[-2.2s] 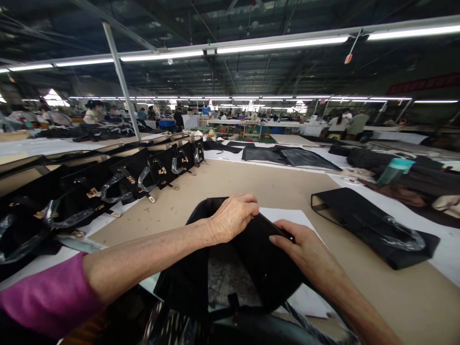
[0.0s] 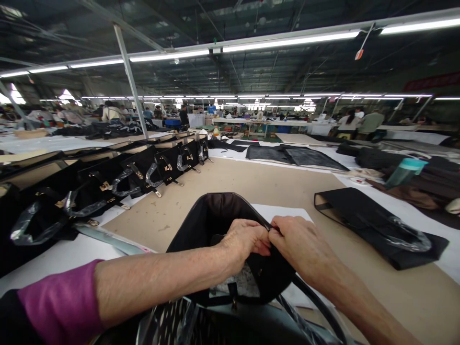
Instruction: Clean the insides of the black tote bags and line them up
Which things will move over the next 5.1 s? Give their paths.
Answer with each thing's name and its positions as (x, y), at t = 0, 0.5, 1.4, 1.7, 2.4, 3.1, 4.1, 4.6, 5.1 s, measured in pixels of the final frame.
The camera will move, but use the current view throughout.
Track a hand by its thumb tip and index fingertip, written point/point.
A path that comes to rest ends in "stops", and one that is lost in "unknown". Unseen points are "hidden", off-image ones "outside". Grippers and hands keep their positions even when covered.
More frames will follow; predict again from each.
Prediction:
black tote bag: (232, 253) (231, 256) (227, 258) (229, 254) (227, 254) (227, 253) (220, 254) stops
left hand: (267, 244)/(270, 241) (270, 220)/(264, 231) (256, 233)/(258, 232) (259, 226)/(257, 222) (242, 214)/(243, 214) (239, 205)/(237, 208) (236, 204)/(244, 199) (239, 203)/(243, 201) (237, 202)/(240, 202)
right hand: (279, 233)/(278, 240) (279, 232)/(278, 241) (276, 231)/(277, 240) (277, 231)/(278, 240) (274, 234)/(275, 242) (279, 233)/(275, 240) (246, 207)/(250, 212) stops

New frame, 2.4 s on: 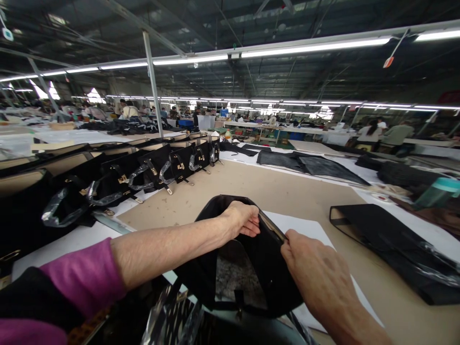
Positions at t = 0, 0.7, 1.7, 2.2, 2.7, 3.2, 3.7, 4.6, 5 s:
left hand: (257, 220)/(258, 220) (255, 211)/(253, 214) (251, 209)/(259, 204) (255, 208)/(259, 207) (252, 207)/(255, 207) (257, 208)/(261, 207) (263, 213)/(265, 211) (236, 202)/(239, 202) (230, 193)/(232, 194)
right hand: (291, 245)/(292, 254) (298, 244)/(292, 252) (262, 213)/(265, 219) (262, 213)/(264, 217) (262, 210)/(263, 218) (283, 235)/(286, 231) (283, 230)/(287, 243) (263, 210)/(269, 221) (239, 199)/(241, 206)

